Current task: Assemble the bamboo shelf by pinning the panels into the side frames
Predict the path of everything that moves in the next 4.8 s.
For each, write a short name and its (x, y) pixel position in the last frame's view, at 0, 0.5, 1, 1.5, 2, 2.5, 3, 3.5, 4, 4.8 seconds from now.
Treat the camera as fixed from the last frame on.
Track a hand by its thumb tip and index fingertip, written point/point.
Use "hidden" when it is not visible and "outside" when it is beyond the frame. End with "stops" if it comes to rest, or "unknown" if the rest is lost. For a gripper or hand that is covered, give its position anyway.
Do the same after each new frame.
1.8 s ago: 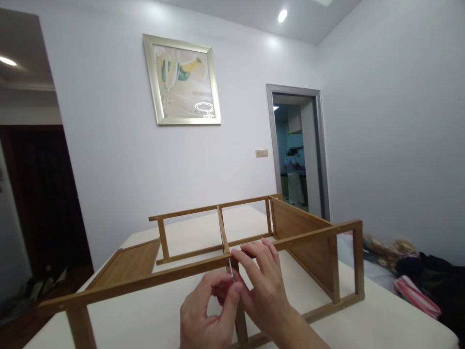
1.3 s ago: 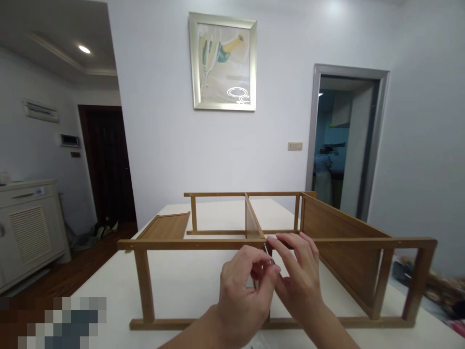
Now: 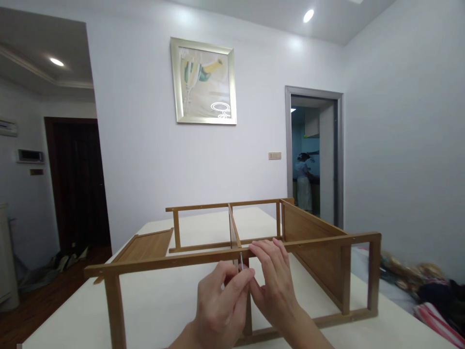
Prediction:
partly assembled bamboo shelf frame: (238, 247) (242, 246) (245, 245) stops
left hand: (242, 277)/(255, 268) (245, 276)/(255, 274) (251, 275)/(254, 270) (256, 271)/(255, 273) (256, 273)/(252, 271) (262, 280)/(260, 287) (253, 272)/(250, 279) (249, 258)/(248, 277) (250, 264)/(245, 278) (246, 264)/(241, 277)

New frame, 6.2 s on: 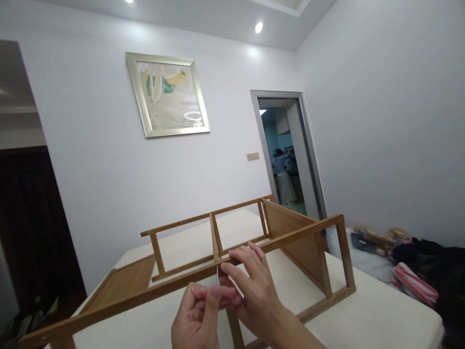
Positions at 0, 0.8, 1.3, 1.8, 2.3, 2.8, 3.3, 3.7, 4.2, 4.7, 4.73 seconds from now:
left hand: (219, 282)/(217, 296) (225, 283)/(219, 292) (220, 288)/(220, 284) (218, 296)/(231, 285) (227, 288)/(229, 284) (220, 294)/(224, 289) (215, 301)/(221, 289) (215, 298)/(224, 289) (214, 299)/(223, 293) (218, 297)/(218, 282) (218, 297)/(219, 283)

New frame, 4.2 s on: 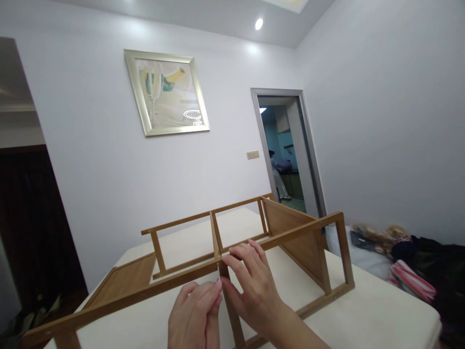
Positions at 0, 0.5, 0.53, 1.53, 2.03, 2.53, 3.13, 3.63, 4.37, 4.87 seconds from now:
silver hex key: (219, 274) (221, 275) (221, 277) (237, 303) outside outside outside stops
partly assembled bamboo shelf frame: (219, 254) (219, 254) (219, 255) (221, 260) (223, 272) (223, 272) (225, 270) (227, 269) (229, 250) (233, 242)
left hand: (215, 295)/(223, 289) (218, 293)/(218, 279) (218, 294)/(219, 280) (226, 333)/(240, 331) unknown
right hand: (228, 273)/(222, 261) (227, 273)/(222, 262) (227, 273)/(222, 262) (228, 273)/(223, 261) outside outside outside (280, 317)/(275, 331) (274, 272)/(274, 281) (274, 263)/(272, 269)

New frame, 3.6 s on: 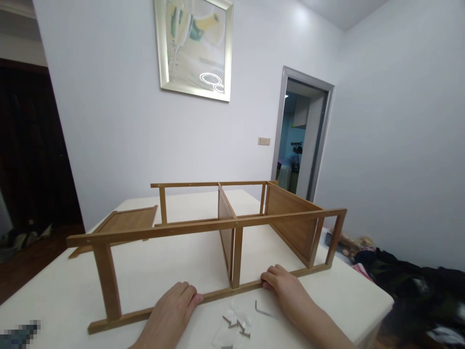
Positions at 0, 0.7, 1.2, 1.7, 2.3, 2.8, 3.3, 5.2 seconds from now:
partly assembled bamboo shelf frame: (230, 234) (235, 219) (236, 214) (239, 209) (239, 206) (236, 203) (235, 203) hidden
left hand: (198, 293)/(197, 302) (173, 282)/(171, 284) (180, 272)/(177, 284) (198, 271)/(194, 283) (223, 263)/(218, 267) (173, 222)/(163, 219) unknown
right hand: (270, 278)/(264, 287) (268, 246)/(266, 253) (268, 239)/(264, 244) (264, 230)/(261, 226) (257, 236)/(261, 223) (244, 248)/(235, 236) (239, 249)/(235, 253) unknown

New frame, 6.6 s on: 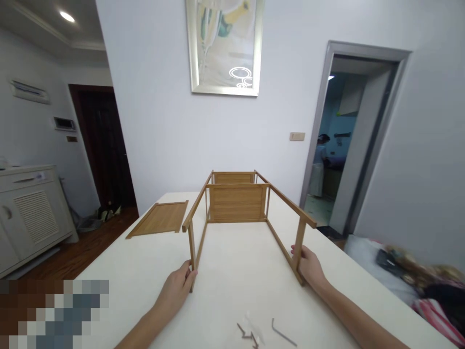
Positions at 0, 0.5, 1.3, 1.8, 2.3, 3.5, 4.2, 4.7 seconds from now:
left hand: (194, 269)/(195, 269) (194, 263)/(197, 261) (192, 261)/(195, 256) (195, 265)/(197, 261) stops
right hand: (296, 254)/(291, 249) (288, 250)/(285, 248) (286, 250)/(286, 251) (292, 256)/(288, 252) (291, 257)/(288, 253) (287, 255)/(283, 250) (285, 254)/(283, 251) (272, 262)/(270, 267)

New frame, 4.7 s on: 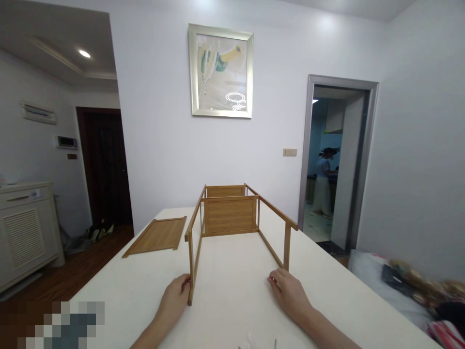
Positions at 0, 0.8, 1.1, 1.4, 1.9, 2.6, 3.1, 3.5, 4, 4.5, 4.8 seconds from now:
silver hex key: (275, 344) (275, 344) (275, 344) (275, 344) (275, 344) (275, 344) (275, 344) (275, 344) outside outside outside
loose bamboo panel: (158, 236) (158, 236) (159, 240) (160, 251) (158, 267) (155, 279) (139, 324) (140, 328) (138, 329) (139, 331) (138, 333)
left hand: (187, 280)/(194, 279) (188, 252)/(176, 246) (189, 262)/(181, 253) (186, 281)/(185, 269) (185, 285)/(192, 286) (185, 295)/(178, 284) outside/(171, 329) outside/(169, 342) outside/(170, 346) outside outside
right hand: (272, 276)/(271, 282) (264, 281)/(260, 287) (264, 282)/(261, 287) (265, 282)/(262, 288) (265, 282)/(263, 288) (268, 284)/(261, 282) outside/(250, 345) (281, 342)/(275, 323) outside outside outside

